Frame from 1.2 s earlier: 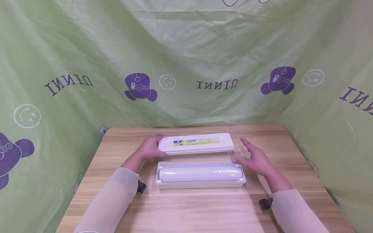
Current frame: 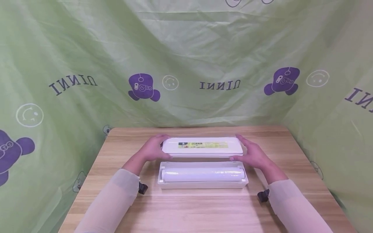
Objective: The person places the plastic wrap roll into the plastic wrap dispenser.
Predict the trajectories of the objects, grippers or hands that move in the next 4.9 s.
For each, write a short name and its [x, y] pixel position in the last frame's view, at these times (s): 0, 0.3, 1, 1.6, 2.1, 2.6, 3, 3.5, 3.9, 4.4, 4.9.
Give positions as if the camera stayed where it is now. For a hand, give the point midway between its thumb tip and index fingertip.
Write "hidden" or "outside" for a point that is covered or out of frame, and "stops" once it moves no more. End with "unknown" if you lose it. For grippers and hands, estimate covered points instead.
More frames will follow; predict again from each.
white dispenser lid with yellow-green label: [202, 146] [203, 146] [202, 150] [203, 153] [203, 156] [203, 159] [203, 161] [203, 163] [203, 162] [203, 164] [204, 165]
left hand: [171, 149] [171, 148] [169, 151] [168, 154] [168, 157] [168, 161] [168, 163] [167, 165] [167, 165] [167, 167] [168, 168]
right hand: [234, 146] [235, 147] [236, 150] [238, 154] [239, 157] [239, 161] [239, 163] [239, 165] stops

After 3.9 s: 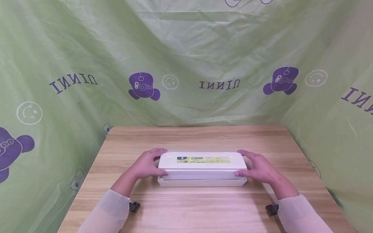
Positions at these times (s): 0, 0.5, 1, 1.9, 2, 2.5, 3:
left hand: [167, 163] [167, 165] [168, 166] [167, 168] [166, 168] [165, 171] [165, 172]
right hand: [237, 163] [238, 164] [239, 165] [238, 167] [238, 167] [238, 170] [238, 171]

